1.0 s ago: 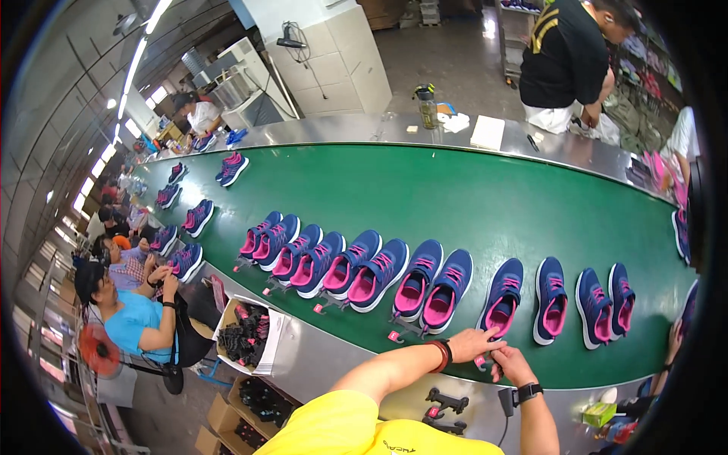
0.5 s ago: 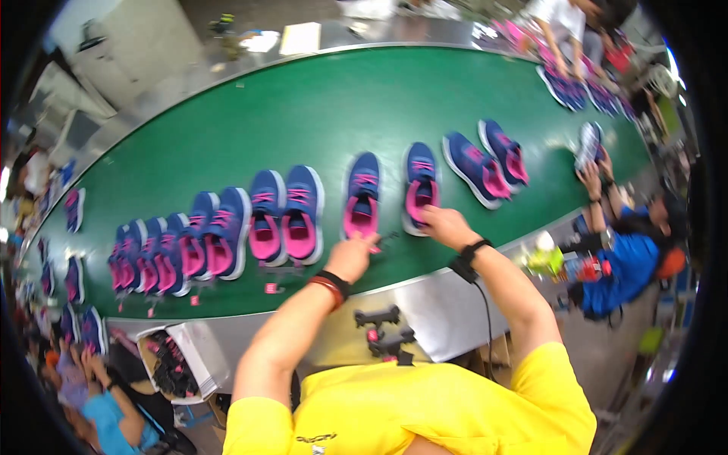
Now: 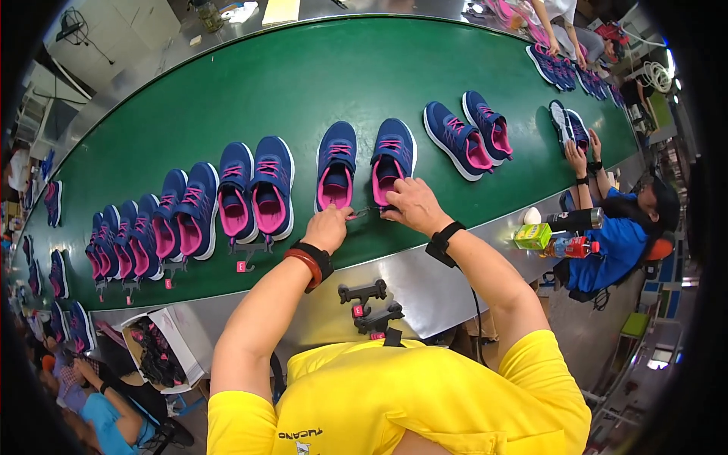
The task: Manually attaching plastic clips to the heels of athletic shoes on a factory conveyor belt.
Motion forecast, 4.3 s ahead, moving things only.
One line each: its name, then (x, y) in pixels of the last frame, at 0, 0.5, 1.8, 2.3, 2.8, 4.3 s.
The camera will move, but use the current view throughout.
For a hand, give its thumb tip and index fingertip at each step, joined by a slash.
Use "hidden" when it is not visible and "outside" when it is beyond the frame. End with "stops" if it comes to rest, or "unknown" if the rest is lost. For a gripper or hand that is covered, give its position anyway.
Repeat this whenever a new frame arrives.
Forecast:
navy and pink sneaker: (336, 168) (329, 157) (302, 171) stops
navy and pink sneaker: (392, 163) (365, 156) (341, 174) stops
navy and pink sneaker: (456, 141) (456, 141) (429, 148) (381, 166) (382, 172) (372, 174)
navy and pink sneaker: (488, 126) (488, 126) (459, 136) (416, 161) (416, 170) (412, 171)
black plastic hanger clip with pink tag: (362, 213) (359, 205) (329, 231) (320, 229) stops
black plastic hanger clip with pink tag: (362, 292) (362, 292) (362, 292) (362, 292) (377, 286) (392, 218)
left hand: (341, 219)/(350, 211) (331, 217)/(341, 204) (305, 232)/(309, 226) (299, 231)/(311, 216) (363, 218)/(373, 207) (372, 227)/(383, 213)
right hand: (387, 216)/(391, 200) (371, 205)/(365, 184) (437, 182)/(448, 175) (384, 216)/(390, 198) (389, 285)/(390, 278) (417, 217)/(420, 207)

